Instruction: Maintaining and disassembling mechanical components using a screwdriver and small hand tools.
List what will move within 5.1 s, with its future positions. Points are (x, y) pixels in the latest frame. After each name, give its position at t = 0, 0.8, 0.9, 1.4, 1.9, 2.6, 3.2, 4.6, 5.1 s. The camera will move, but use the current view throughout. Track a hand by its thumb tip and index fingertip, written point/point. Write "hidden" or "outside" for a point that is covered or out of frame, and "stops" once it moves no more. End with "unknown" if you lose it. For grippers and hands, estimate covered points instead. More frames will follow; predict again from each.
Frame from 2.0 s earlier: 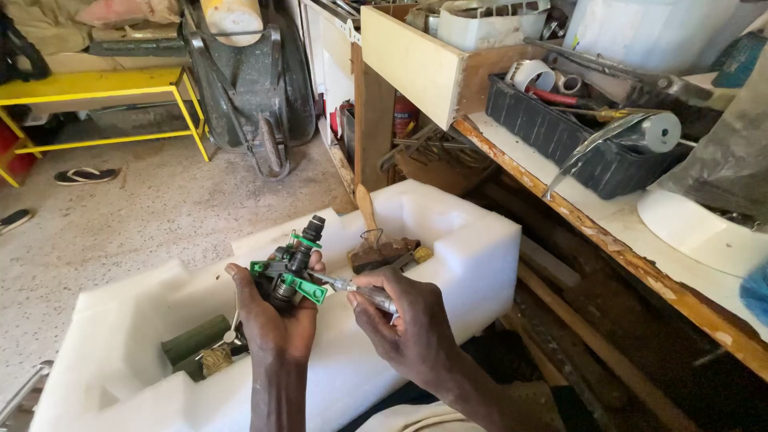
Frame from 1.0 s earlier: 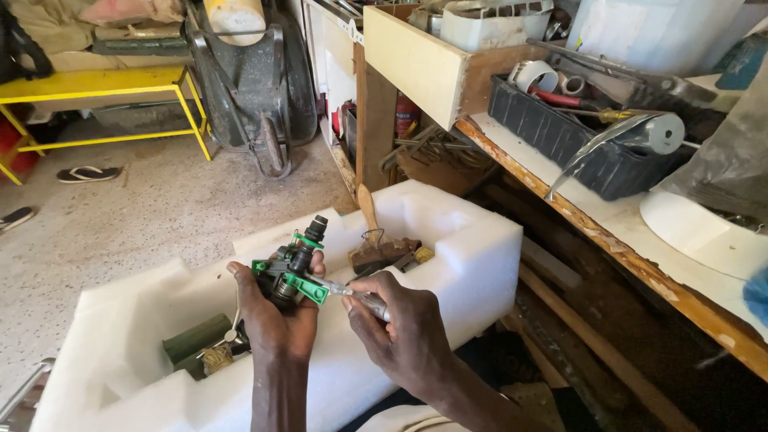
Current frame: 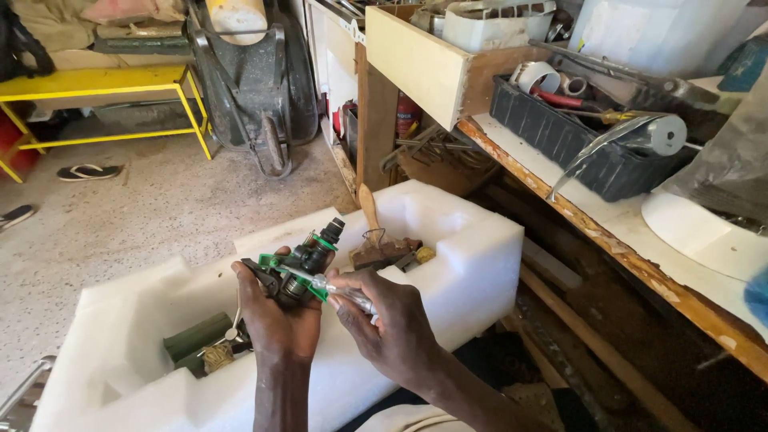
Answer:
black and green impact sprinkler head: (299, 269) (301, 269) (299, 269) (302, 276) (303, 278) (296, 272) (305, 276) stops
clear-handled screwdriver: (332, 288) (322, 289) (328, 291) (326, 285) (331, 291) (376, 305) (380, 254) (368, 263) (373, 259)
left hand: (235, 264)/(280, 254) (239, 263)/(276, 256) (236, 265)/(286, 255) (237, 262)/(292, 262) (235, 264)/(293, 264) (226, 268)/(279, 252) (255, 259)/(286, 256) (269, 258)/(290, 265) (276, 261)/(294, 267)
right hand: (332, 303)/(333, 283) (323, 303)/(326, 284) (330, 307)/(333, 286) (326, 302)/(329, 280) (336, 306)/(338, 287) (370, 320)/(377, 302) (346, 259)/(348, 251) (334, 277)/(375, 280) (333, 263)/(374, 280)

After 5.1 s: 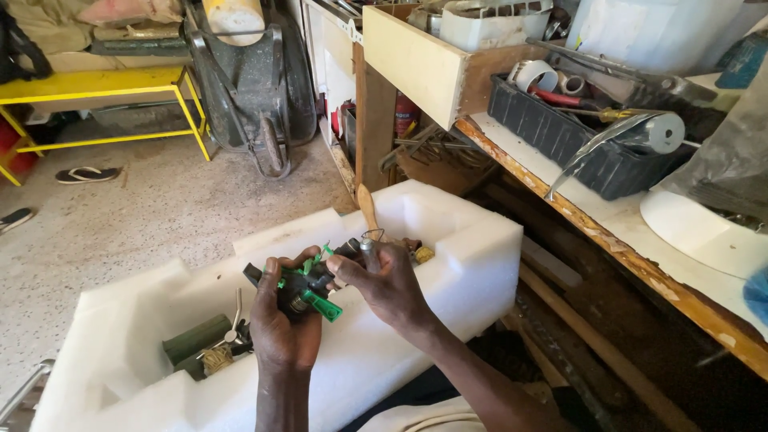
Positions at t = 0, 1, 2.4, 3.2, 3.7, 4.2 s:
clear-handled screwdriver: (371, 258) (372, 260) (376, 260) (378, 263) (382, 265) (383, 279)
left hand: (273, 261)/(291, 268) (271, 261)/(291, 268) (276, 270)/(295, 272) (277, 270)/(297, 275) (276, 280)/(299, 276) (241, 279)/(292, 250)
right hand: (330, 263)/(371, 279) (333, 271)/(377, 281) (338, 266)/(377, 282) (339, 278)/(387, 286) (343, 269)/(382, 287) (342, 289)/(347, 264)

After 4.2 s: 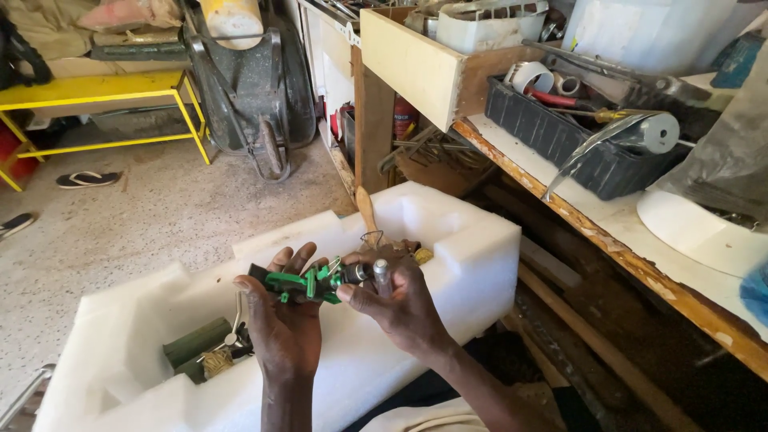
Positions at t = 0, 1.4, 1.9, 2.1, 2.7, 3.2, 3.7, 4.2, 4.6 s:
black and green impact sprinkler head: (312, 283) (325, 323) (327, 323) (327, 322) (326, 323) (327, 325) stops
clear-handled screwdriver: (383, 280) (378, 286) (375, 290) (382, 284) (387, 280) (376, 291) (377, 288) (354, 274) (348, 280)
left hand: (241, 281)/(292, 252) (287, 274)/(320, 298) (293, 275)/(321, 302) (293, 275)/(319, 301) (293, 275)/(319, 302) (295, 275)/(321, 306) (302, 278)/(321, 308) stops
right hand: (342, 290)/(346, 265) (386, 272)/(386, 262) (377, 281)/(383, 271) (388, 267)/(394, 264) (396, 262)/(399, 261) (379, 276)/(381, 272) (380, 268)/(386, 268) (344, 250)/(355, 249) (338, 255)/(346, 252)

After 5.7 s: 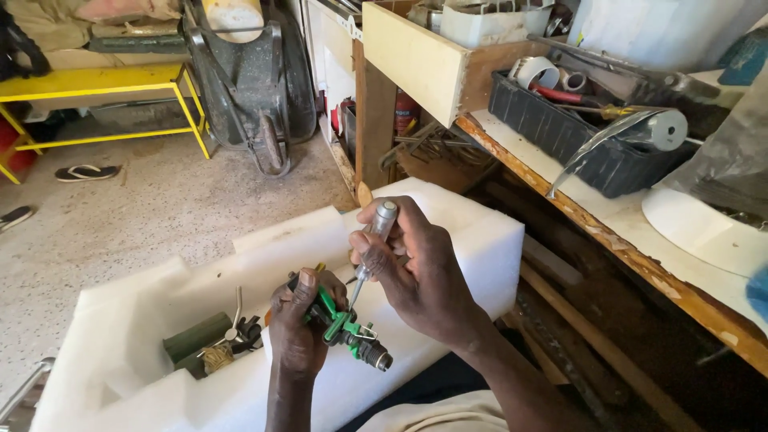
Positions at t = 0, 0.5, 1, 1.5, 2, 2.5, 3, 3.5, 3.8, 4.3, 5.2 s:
black and green impact sprinkler head: (337, 323) (338, 324) (340, 324) (340, 326) (342, 323) (341, 320) (320, 290) (323, 256) (323, 254) (317, 255) (314, 266)
clear-handled screwdriver: (370, 253) (341, 268) (311, 257) (305, 259) (307, 256) (379, 225) (391, 272) (394, 224) (395, 236) (394, 306) (391, 261)
left hand: (311, 270)/(339, 305) (312, 270)/(331, 291) (325, 277)/(335, 281) (321, 277)/(336, 282) (325, 275)/(338, 280) (313, 267)/(340, 302) (271, 254)/(310, 271) (266, 257)/(327, 231) (270, 255)/(316, 234) (264, 264)/(295, 243) (296, 265)/(311, 274)
right hand: (358, 244)/(359, 227) (344, 287)/(307, 262) (310, 279)/(297, 253) (305, 282)/(294, 252) (303, 276)/(307, 267) (372, 205)/(371, 184) (367, 313)/(355, 275) (361, 217)/(395, 248) (366, 217)/(372, 248) (359, 231)/(368, 269) (356, 260)/(349, 248)

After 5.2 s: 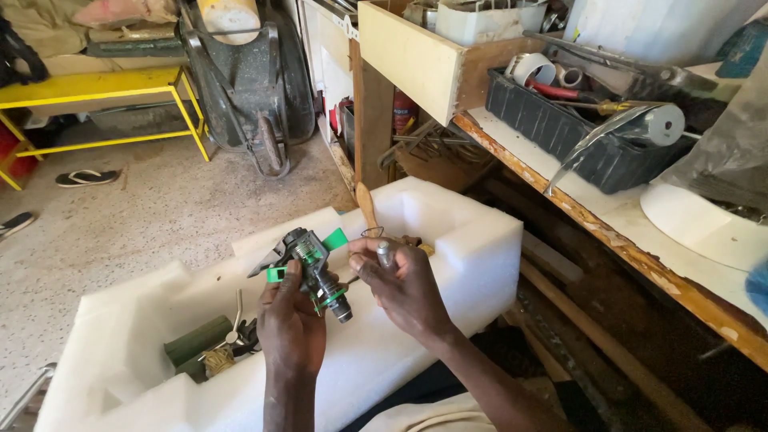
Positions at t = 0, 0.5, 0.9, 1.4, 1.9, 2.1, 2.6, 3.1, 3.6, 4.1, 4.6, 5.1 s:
clear-handled screwdriver: (388, 260) (360, 303) (383, 322) (382, 335) (381, 337) (381, 337) (383, 325) (372, 290) (378, 334) (371, 291) (378, 338) (375, 291)
left hand: (294, 266)/(308, 275) (277, 271)/(287, 260) (302, 272)/(303, 257) (302, 276)/(278, 237) (301, 277)/(282, 239) (302, 276)/(286, 237) (304, 277)/(283, 237) (306, 276)/(282, 238) (300, 274)/(285, 238) (310, 276)/(286, 240) (304, 274)/(290, 238) (310, 277)/(286, 241)
right hand: (353, 260)/(346, 249) (326, 315)/(333, 290) (344, 289)/(336, 293) (347, 274)/(342, 303) (342, 281)/(337, 306) (344, 281)/(339, 309) (341, 290)/(350, 307) (337, 292)/(377, 303) (348, 276)/(343, 304) (336, 299)/(355, 300) (344, 285)/(341, 306) (335, 300)/(340, 289)

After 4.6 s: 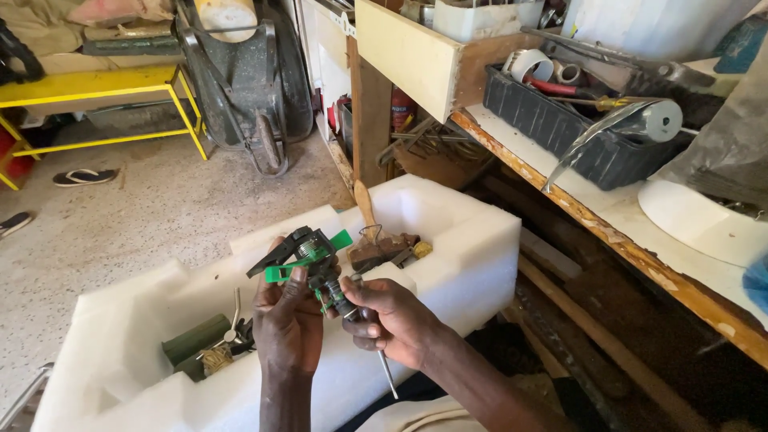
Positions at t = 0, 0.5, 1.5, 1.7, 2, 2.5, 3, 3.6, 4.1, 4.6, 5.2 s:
black and green impact sprinkler head: (316, 263) (315, 260) (311, 261) (315, 264) (314, 262) (315, 264) (305, 269) (219, 298) hidden hidden hidden
clear-handled screwdriver: (376, 335) (373, 288) (371, 288) (375, 333) (376, 323) (375, 331) (360, 267) (350, 277) (351, 279) (351, 279) (389, 346)
left hand: (301, 271)/(288, 235) (307, 274)/(283, 238) (304, 274)/(280, 238) (301, 275)/(286, 235) (302, 275)/(280, 237) (299, 274)/(282, 236) (283, 270)/(300, 254) (190, 282)/(212, 277) unknown
right hand: (342, 282)/(339, 303) (333, 297)/(338, 286) (331, 295)/(337, 288) (343, 282)/(340, 302) (338, 291)/(344, 297) (344, 282)/(345, 304) (347, 273)/(355, 268) (340, 284)/(343, 274) (345, 287)/(352, 283) (352, 286)/(355, 282) (385, 347)/(384, 347)

